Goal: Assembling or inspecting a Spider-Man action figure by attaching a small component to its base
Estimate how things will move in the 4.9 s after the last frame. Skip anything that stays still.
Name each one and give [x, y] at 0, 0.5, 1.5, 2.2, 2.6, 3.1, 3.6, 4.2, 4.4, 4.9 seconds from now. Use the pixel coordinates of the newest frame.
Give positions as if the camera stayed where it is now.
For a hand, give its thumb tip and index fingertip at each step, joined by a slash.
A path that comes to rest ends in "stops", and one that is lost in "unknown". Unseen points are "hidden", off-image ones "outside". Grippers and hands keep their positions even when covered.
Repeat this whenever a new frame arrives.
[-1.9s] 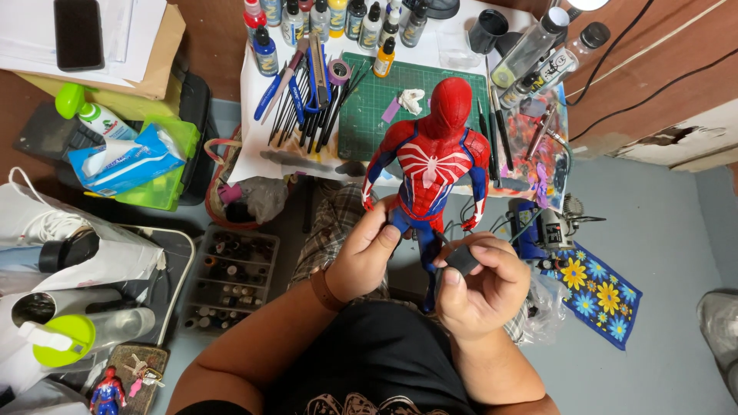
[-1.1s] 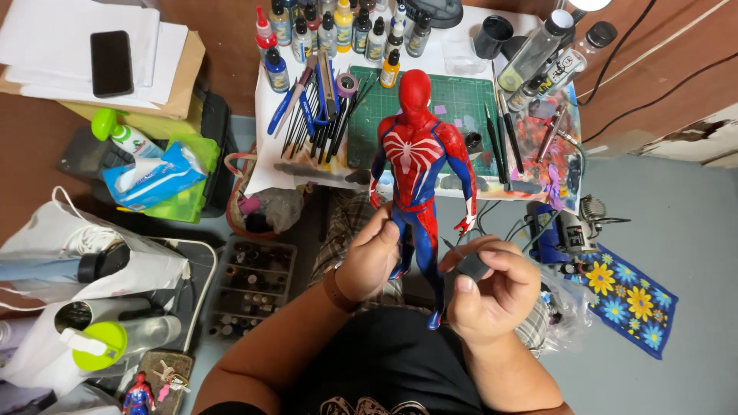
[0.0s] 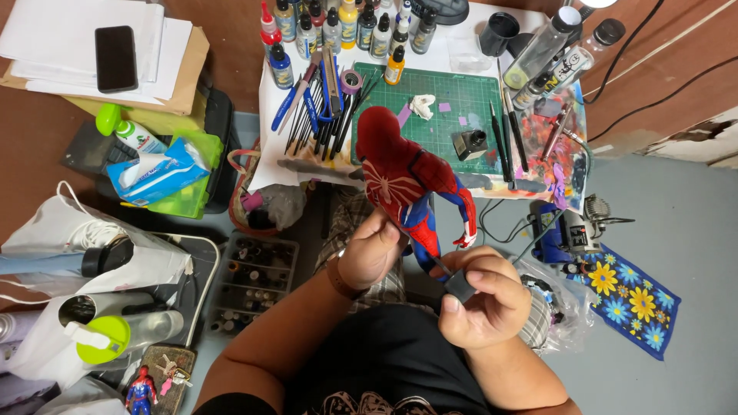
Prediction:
right hand: [449, 298]/[475, 278] [435, 290]/[465, 274] [434, 287]/[463, 271] [435, 289]/[464, 274] stops

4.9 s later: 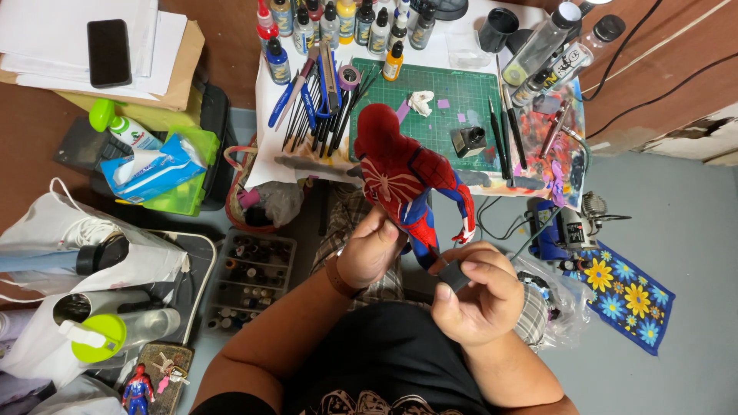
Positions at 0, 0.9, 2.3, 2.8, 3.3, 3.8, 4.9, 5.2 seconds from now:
black bottle cap with applicator brush: [453, 277] [452, 280] [455, 282] [452, 280] [453, 281] [457, 279] [453, 297] [450, 293]
right hand: [440, 286]/[468, 268] [439, 287]/[465, 270] [442, 289]/[469, 272] [440, 289]/[466, 272] [440, 288]/[468, 270] [444, 285]/[472, 271] [438, 309]/[466, 292] [435, 306]/[463, 289]

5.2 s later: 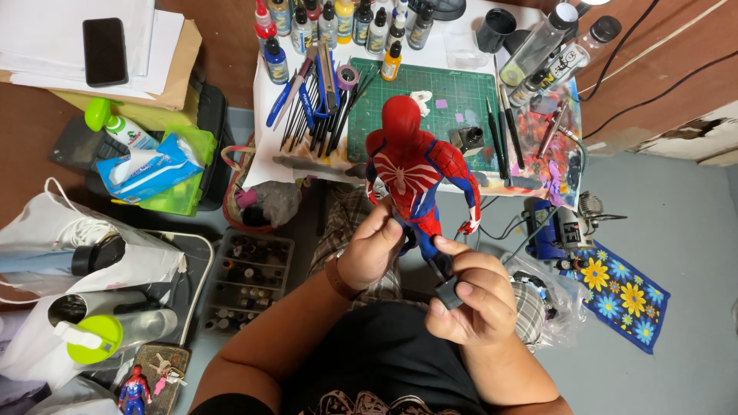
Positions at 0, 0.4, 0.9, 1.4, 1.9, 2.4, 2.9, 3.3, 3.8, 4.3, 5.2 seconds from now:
large Spider-Man action figure: [413, 199] [412, 198] [414, 201] [414, 200] [375, 171] [391, 149] [401, 164] [383, 175] [389, 169] [393, 165] [431, 168]
black bottle cap with applicator brush: [450, 293] [465, 304] [455, 296] [459, 298] [529, 299] [518, 324] [557, 244] [507, 124] [484, 126] [497, 121] [496, 271]
left hand: [397, 223]/[415, 197] [396, 221]/[413, 190] [397, 223]/[415, 196] [396, 223]/[416, 197] [361, 191]/[383, 173] [372, 173]/[397, 171] [380, 182]/[403, 184] [361, 187]/[389, 183] [364, 185]/[380, 175] [374, 184]/[391, 169] [410, 192]/[440, 201]
right hand: [434, 305]/[462, 289] [449, 314]/[482, 301] [438, 307]/[469, 292] [444, 309]/[475, 294] [521, 298]/[538, 291] [514, 315]/[527, 309] [542, 239]/[563, 233] [501, 131]/[510, 110] [476, 136]/[477, 117] [489, 130]/[495, 109] [484, 282]/[507, 258]

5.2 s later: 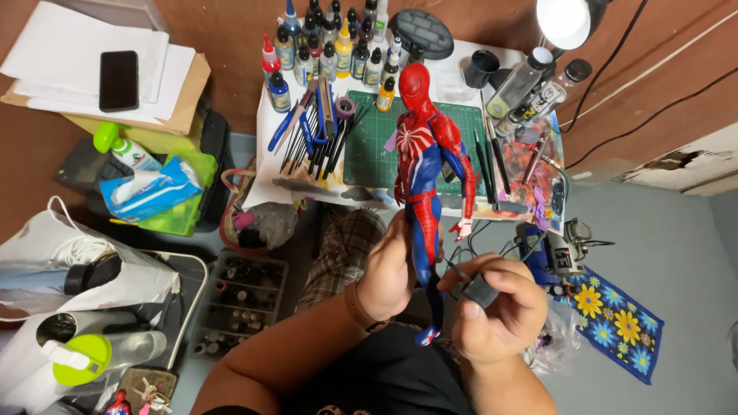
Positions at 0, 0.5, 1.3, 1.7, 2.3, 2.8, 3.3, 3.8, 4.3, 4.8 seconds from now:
large Spider-Man action figure: [421, 195] [422, 201] [420, 205] [421, 206] stops
black bottle cap with applicator brush: [480, 292] [465, 285] [454, 288] stops
left hand: [401, 217]/[429, 226] [398, 225]/[422, 216] [397, 229]/[413, 210] stops
right hand: [469, 302]/[490, 279] [453, 295]/[477, 276] [439, 295]/[469, 283] [440, 290]/[467, 278] [437, 288]/[467, 276] [437, 288]/[467, 276] [439, 289]/[468, 279] [436, 292]/[467, 280] stops

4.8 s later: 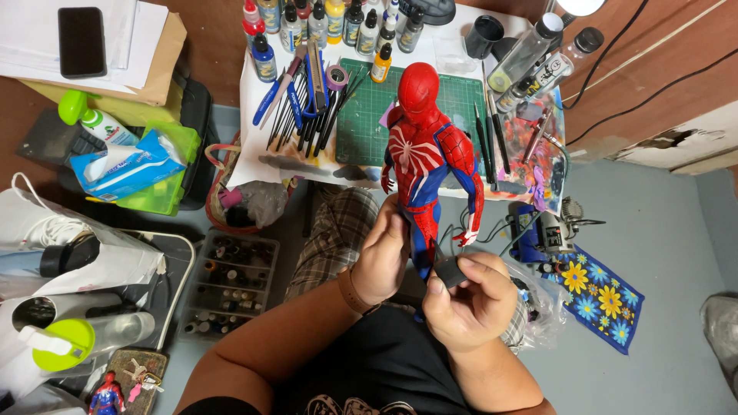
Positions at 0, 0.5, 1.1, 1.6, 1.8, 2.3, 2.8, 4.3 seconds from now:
large Spider-Man action figure: [420, 193] [420, 194] [419, 194] [420, 194] [417, 189] [380, 164] [388, 161] [408, 174]
black bottle cap with applicator brush: [450, 272] [453, 278] [450, 275] [451, 276] [462, 283] [494, 140] [474, 133] [449, 260]
left hand: [395, 215]/[413, 195] [394, 214]/[413, 195] [395, 215]/[413, 194] [395, 214]/[413, 196] [393, 211]/[413, 195] [365, 191]/[390, 181] [366, 192]/[390, 185] [389, 204]/[410, 197]
right hand: [433, 281]/[467, 267] [439, 282]/[470, 270] [435, 281]/[468, 268] [436, 281]/[468, 268] [447, 290]/[476, 274] [493, 145]/[504, 129] [463, 140]/[467, 124] [435, 266]/[467, 254]

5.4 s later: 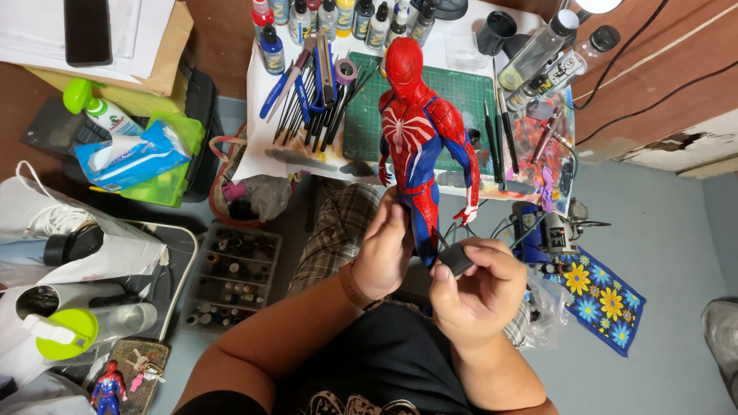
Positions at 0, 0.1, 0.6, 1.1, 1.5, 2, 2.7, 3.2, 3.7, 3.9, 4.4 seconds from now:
black bottle cap with applicator brush: [455, 259] [456, 259] [462, 265] [459, 264] [459, 263] [459, 279] stops
left hand: [396, 205]/[413, 190] [397, 205]/[413, 189] [395, 204]/[410, 187] [392, 201]/[407, 179] stops
right hand: [441, 266]/[474, 254] [440, 266]/[474, 254] [447, 270]/[478, 261] [446, 270]/[476, 261] [445, 271]/[476, 260] [445, 287]/[475, 273] [442, 290]/[474, 275] [440, 283]/[471, 274] [440, 284]/[469, 273] [440, 284]/[470, 273] [445, 287]/[475, 273]

